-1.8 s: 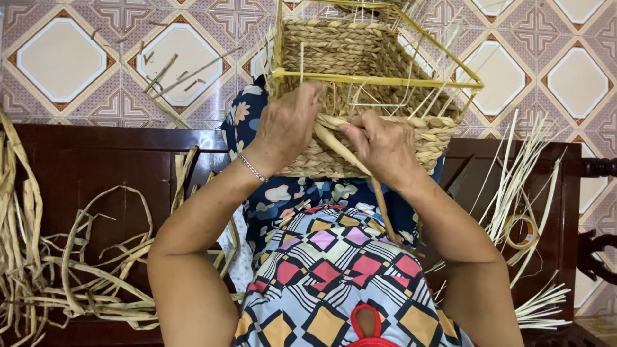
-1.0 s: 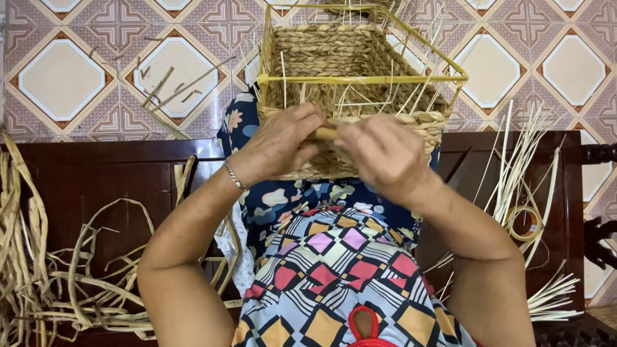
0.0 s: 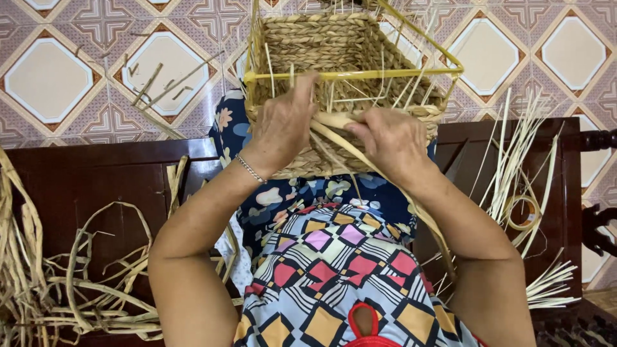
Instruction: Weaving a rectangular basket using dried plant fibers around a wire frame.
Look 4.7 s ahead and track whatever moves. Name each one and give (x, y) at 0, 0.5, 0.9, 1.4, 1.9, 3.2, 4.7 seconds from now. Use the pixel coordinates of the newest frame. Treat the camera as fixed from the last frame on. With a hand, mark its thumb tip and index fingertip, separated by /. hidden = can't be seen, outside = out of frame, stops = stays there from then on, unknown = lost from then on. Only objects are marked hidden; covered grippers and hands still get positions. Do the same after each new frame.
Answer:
long dried fiber strand: (376, 169) (337, 136) (343, 139) (346, 119) (338, 114) (399, 150) (336, 161)
short dried fiber strand: (333, 120) (366, 115) (368, 117) (394, 180) (349, 138) (396, 111) (444, 151)
left hand: (315, 107)/(314, 89) (338, 105)/(316, 108) (322, 122)/(325, 111) (332, 143)/(328, 123) (326, 134)/(325, 129) (338, 121)/(327, 113) (310, 98)/(327, 101)
right hand: (348, 127)/(361, 122) (350, 139)/(350, 128) (340, 152)/(343, 132) (341, 119)/(346, 112) (341, 113)/(358, 114) (460, 170)/(461, 168) (328, 165)/(345, 136)

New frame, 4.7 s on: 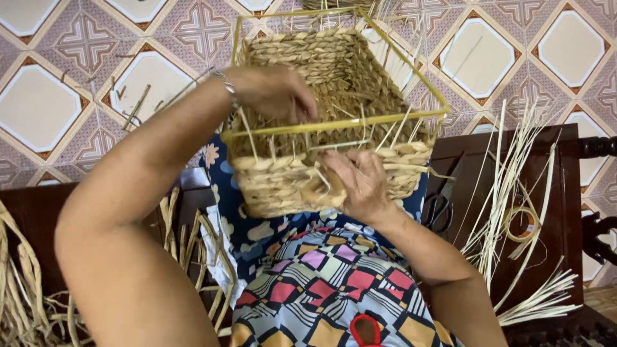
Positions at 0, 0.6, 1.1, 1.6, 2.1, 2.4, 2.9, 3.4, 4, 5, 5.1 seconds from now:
woven basket with yellow wire frame: (328, 118) (334, 104) (335, 108) (332, 107) (342, 104) (347, 105) (342, 104) (323, 94) (314, 96) (320, 91) (322, 90)
long dried fiber strand: (323, 183) (313, 170) (300, 112) (321, 109) (407, 74) (434, 90) (432, 93) (345, 110) (332, 83) (425, 128) (432, 119)
short dried fiber strand: (424, 169) (442, 164) (436, 162) (430, 156) (437, 159) (424, 156) (403, 152) (382, 147) (380, 143) (373, 141) (381, 139)
left hand: (293, 125)/(311, 126) (303, 131)/(290, 134) (284, 53)/(271, 63) (327, 127)/(322, 133) (360, 120)/(362, 124) (369, 136)/(376, 140) (356, 82)/(357, 85) (308, 137)/(302, 134) (312, 139)/(316, 115) (315, 126)/(316, 114) (319, 123)/(320, 116)
right hand: (315, 188)/(328, 161) (331, 186)/(334, 182) (322, 175)/(325, 159) (326, 154)/(328, 147) (336, 164)/(337, 157) (390, 152)/(391, 142) (385, 161)/(385, 149) (353, 105)/(365, 101) (328, 59)/(318, 54) (427, 136)/(451, 146) (432, 120)/(455, 128)

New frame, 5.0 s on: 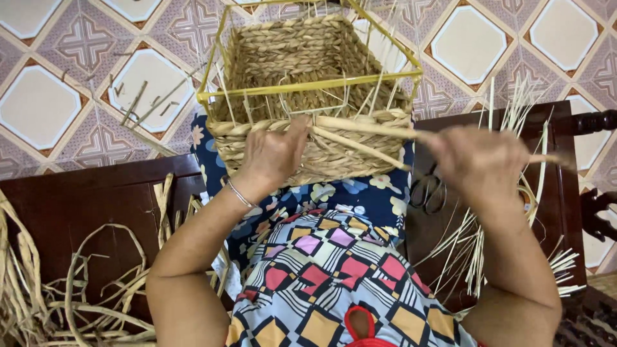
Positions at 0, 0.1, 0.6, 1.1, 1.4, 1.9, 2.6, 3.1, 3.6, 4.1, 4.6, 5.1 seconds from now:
woven basket with yellow wire frame: (308, 96) (311, 96) (306, 94) (304, 96) (305, 95) (307, 96) (269, 113) (289, 120) (272, 123) (319, 110) (329, 98) (328, 95)
long dried fiber strand: (419, 135) (426, 125) (447, 131) (458, 147) (488, 168) (365, 143) (347, 127) (363, 133) (373, 191) (396, 174) (393, 150) (461, 166)
short dried fiber strand: (364, 149) (373, 147) (341, 136) (343, 122) (346, 123) (343, 117) (351, 115) (356, 113) (369, 121) (388, 133) (398, 116) (449, 105)
dried fiber strand with thick end: hidden hidden hidden hidden hidden hidden (182, 256) (186, 226) (200, 174) (437, 174) (430, 127) (436, 120)
left hand: (304, 133)/(305, 121) (308, 130)/(309, 123) (337, 111)/(334, 107) (314, 145)/(336, 110) (340, 139)/(331, 125) (327, 134)/(325, 129) (312, 104)/(317, 80) (156, 190)/(148, 187) (198, 185)/(205, 182) (320, 165)/(322, 149) (350, 133)/(346, 130) (346, 137)/(341, 137)
right hand: (421, 144)/(446, 154) (426, 127)/(450, 134) (339, 154)/(352, 132) (351, 132)/(344, 121) (353, 115)/(361, 121) (343, 117)/(360, 115) (368, 120)/(373, 118) (379, 122)/(392, 118) (304, 182)/(297, 176) (539, 126)/(524, 114) (415, 122)/(421, 120) (359, 123)/(370, 124)

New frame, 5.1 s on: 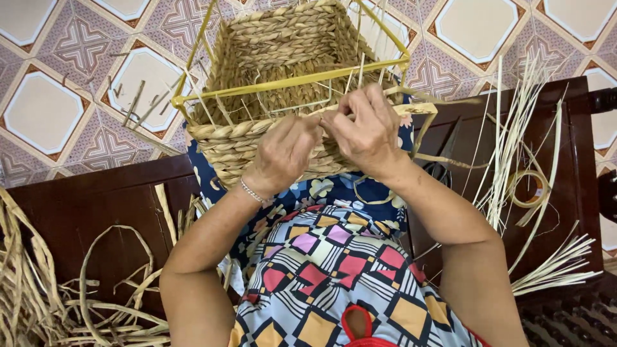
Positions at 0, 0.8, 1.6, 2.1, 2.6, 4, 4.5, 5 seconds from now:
woven basket with yellow wire frame: (292, 92) (301, 94) (305, 92) (305, 93) (299, 92) (303, 92) (302, 94) (298, 91)
long dried fiber strand: (429, 157) (382, 149) (358, 113) (357, 113) (457, 133) (383, 142) (418, 153) (387, 141)
short dried fiber strand: (415, 94) (384, 104) (375, 157) (374, 153) hidden hidden hidden hidden
dried fiber strand with thick end: (405, 110) (427, 115) (382, 153) (380, 147) (366, 140) (469, 114) (409, 121) (459, 125)
left hand: (315, 132)/(309, 133) (335, 106)/(339, 98) (352, 146)/(351, 122) (343, 132)/(334, 133) (338, 104)/(347, 81) (353, 120)/(351, 118) (354, 101)/(369, 82) (370, 102)/(362, 101)
right hand: (326, 118)/(335, 119) (415, 131)/(431, 128) (371, 108)/(385, 103) (356, 111)/(383, 104) (367, 134)/(386, 118) (366, 108)/(394, 107) (419, 124)/(431, 127) (390, 153)/(408, 135)

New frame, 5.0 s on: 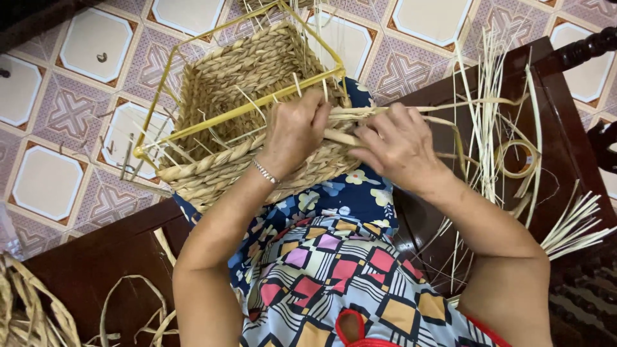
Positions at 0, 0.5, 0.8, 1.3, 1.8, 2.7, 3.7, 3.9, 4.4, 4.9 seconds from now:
long dried fiber strand: (347, 140) (454, 143) (346, 106) (434, 102) (415, 108) (367, 121) (369, 138) (371, 136) (368, 138) (373, 134)
dried fiber strand with thick end: (415, 110) (455, 105) (394, 148) (379, 154) (379, 130) (351, 60) (392, 67) (388, 46) (357, 97) (379, 98)
left hand: (326, 106)/(318, 106) (327, 139)/(336, 112) (333, 122)/(332, 99) (331, 118)/(322, 119) (331, 110)/(341, 87) (335, 111)/(333, 96) (339, 136)/(338, 111) (321, 146)/(324, 136) (309, 141)/(312, 133) (313, 141)/(317, 129)
right hand: (354, 150)/(365, 130) (336, 116)/(353, 110) (360, 91)/(365, 91) (341, 108)/(365, 106) (377, 145)/(382, 123) (357, 97)/(357, 90) (352, 90)/(363, 85) (363, 97)/(362, 85) (383, 83)/(366, 86) (417, 74)/(407, 79)

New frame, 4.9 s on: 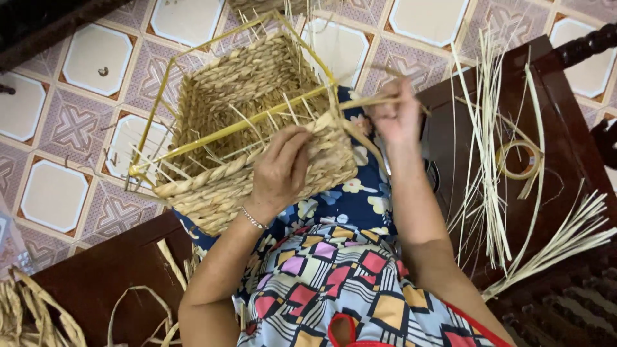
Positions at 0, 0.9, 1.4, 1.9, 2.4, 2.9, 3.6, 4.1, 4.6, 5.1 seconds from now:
woven basket with yellow wire frame: (249, 127) (252, 124) (246, 131) (249, 129) (249, 127) (242, 134) (247, 132) (244, 131) (236, 139) (231, 139)
long dried fiber strand: (362, 138) (361, 138) (397, 129) (435, 120) (364, 65) (340, 52) (333, 96) (318, 145) (304, 191) (303, 202)
dried fiber strand with thick end: (371, 100) (381, 78) (439, 158) (392, 206) (388, 168) (383, 159) (400, 175) (392, 224) (359, 156) (369, 153)
left hand: (304, 147)/(306, 135) (325, 121)/(329, 107) (345, 142)/(348, 113) (325, 155)/(327, 140) (335, 168)/(337, 146) (316, 132)/(320, 110) (324, 136)/(316, 136) (335, 158)/(325, 130) (309, 160)/(309, 144) (312, 139)/(307, 119)
right hand: (407, 75)/(397, 81) (368, 90)/(352, 91) (357, 141)/(355, 140) (347, 121)/(347, 117) (339, 97)/(345, 87) (334, 101)/(324, 111) (351, 111)/(350, 111) (323, 167)/(324, 162) (320, 134)/(311, 125) (322, 130)/(314, 120)

